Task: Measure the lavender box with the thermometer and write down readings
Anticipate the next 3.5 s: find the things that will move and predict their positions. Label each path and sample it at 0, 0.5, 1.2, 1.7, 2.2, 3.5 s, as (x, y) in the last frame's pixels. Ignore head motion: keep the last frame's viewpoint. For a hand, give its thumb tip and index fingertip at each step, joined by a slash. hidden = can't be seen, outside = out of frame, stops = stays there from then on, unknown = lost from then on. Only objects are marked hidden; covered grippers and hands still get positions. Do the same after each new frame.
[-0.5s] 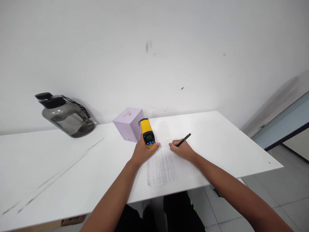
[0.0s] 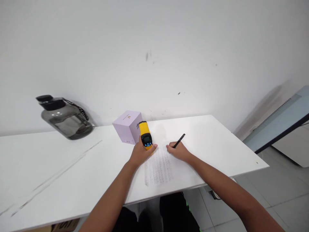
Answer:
yellow infrared thermometer: hidden hidden (147, 135) (147, 135) (148, 134) (158, 132)
black pen: (178, 142) (177, 144) (177, 143) (172, 146) (161, 134) (176, 135)
right hand: (167, 147)/(173, 152) (167, 146)/(172, 151) (167, 145)/(172, 151) (170, 137)/(168, 135) (168, 132)/(165, 131) (153, 141)/(156, 141)

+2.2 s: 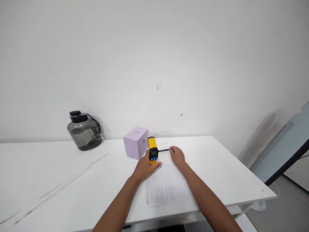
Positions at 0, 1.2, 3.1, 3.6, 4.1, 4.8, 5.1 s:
yellow infrared thermometer: (153, 150) (163, 148) (165, 148) (165, 148) (164, 148) (157, 148) (153, 151)
lavender box: (136, 142) (138, 143) (148, 146) (148, 146) (148, 147) (139, 141) (138, 141)
black pen: (166, 150) (180, 150) stops
left hand: (160, 162)/(154, 155) (142, 149)/(131, 148) (147, 150)/(143, 148) unknown
right hand: (172, 149)/(169, 148) (158, 157)/(161, 157) (161, 155)/(163, 149) (161, 155)/(163, 149) (160, 156)/(162, 149) (156, 161)/(162, 148) (155, 165)/(155, 153)

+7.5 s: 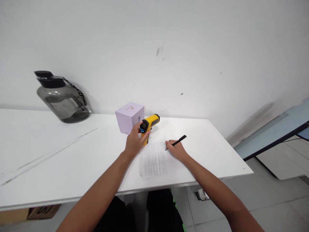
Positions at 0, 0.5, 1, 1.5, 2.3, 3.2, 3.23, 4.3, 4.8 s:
yellow infrared thermometer: (149, 124) (150, 125) (150, 124) (149, 125) (145, 127) (151, 131) (151, 130) stops
lavender box: (129, 117) (129, 117) (129, 117) (129, 117) (129, 117) (130, 117) (130, 117) (136, 122) (135, 122)
black pen: (176, 142) (177, 142) (177, 142) (179, 140) (164, 133) stops
left hand: (149, 132)/(142, 122) (149, 132)/(144, 121) (150, 132)/(141, 120) (150, 133)/(141, 120) (150, 134)/(138, 120) (138, 128)/(122, 120) (138, 128)/(122, 121) (134, 127)/(131, 123) (133, 127)/(131, 124)
right hand: (166, 142)/(167, 150) (166, 142)/(168, 150) (166, 142)/(169, 149) (170, 135)/(168, 144) (170, 135)/(168, 134) (143, 137)/(144, 135) stops

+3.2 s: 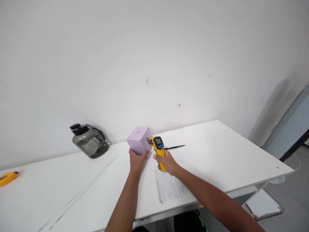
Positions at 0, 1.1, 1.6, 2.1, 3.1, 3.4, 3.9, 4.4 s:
lavender box: (139, 140) (145, 143) (144, 143) (143, 142) (143, 142) (142, 142) (140, 141) (137, 141)
left hand: (148, 148)/(135, 145) (144, 148)/(142, 145) (144, 148)/(142, 146) (141, 146)/(141, 146) (141, 146)/(141, 146) (141, 146)/(141, 147) (145, 147)/(135, 146) (146, 148)/(127, 145)
right hand: (152, 156)/(155, 153) (153, 157)/(154, 153) (153, 157)/(154, 153) (156, 156)/(157, 148) (156, 155)/(158, 148) (156, 155)/(158, 147) (156, 155)/(157, 147) (156, 153)/(160, 144)

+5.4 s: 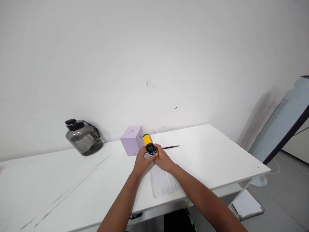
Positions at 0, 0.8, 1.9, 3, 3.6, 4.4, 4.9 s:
black pen: (169, 148) (168, 148) (183, 154) (182, 153) (182, 153) (182, 150) (172, 147)
right hand: (151, 158)/(152, 145) (168, 149)/(164, 147) (172, 155)/(175, 163) (173, 157)/(175, 164) (173, 157)/(176, 163) (172, 147)/(171, 153) (179, 146)/(177, 145)

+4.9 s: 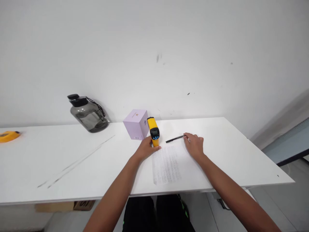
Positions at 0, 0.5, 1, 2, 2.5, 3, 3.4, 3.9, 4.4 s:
yellow infrared thermometer: (154, 131) (155, 131) (163, 131) (158, 131) (160, 129) (160, 130) (165, 128) stops
lavender box: (136, 124) (136, 124) (136, 124) (147, 125) (147, 125) (147, 126) (148, 124) (147, 124) (145, 123)
left hand: (160, 147)/(157, 140) (161, 147)/(157, 143) (147, 135)/(139, 129) (151, 136)/(142, 127) (151, 137)/(142, 127) (151, 137)/(142, 127) (153, 137)/(140, 127) (151, 137)/(135, 125) (142, 135)/(136, 132)
right hand: (185, 137)/(182, 136) (161, 148)/(166, 128) (156, 135)/(159, 135) (153, 139)/(164, 125) (156, 138)/(165, 124) (156, 137)/(162, 125) (160, 134)/(170, 123) stops

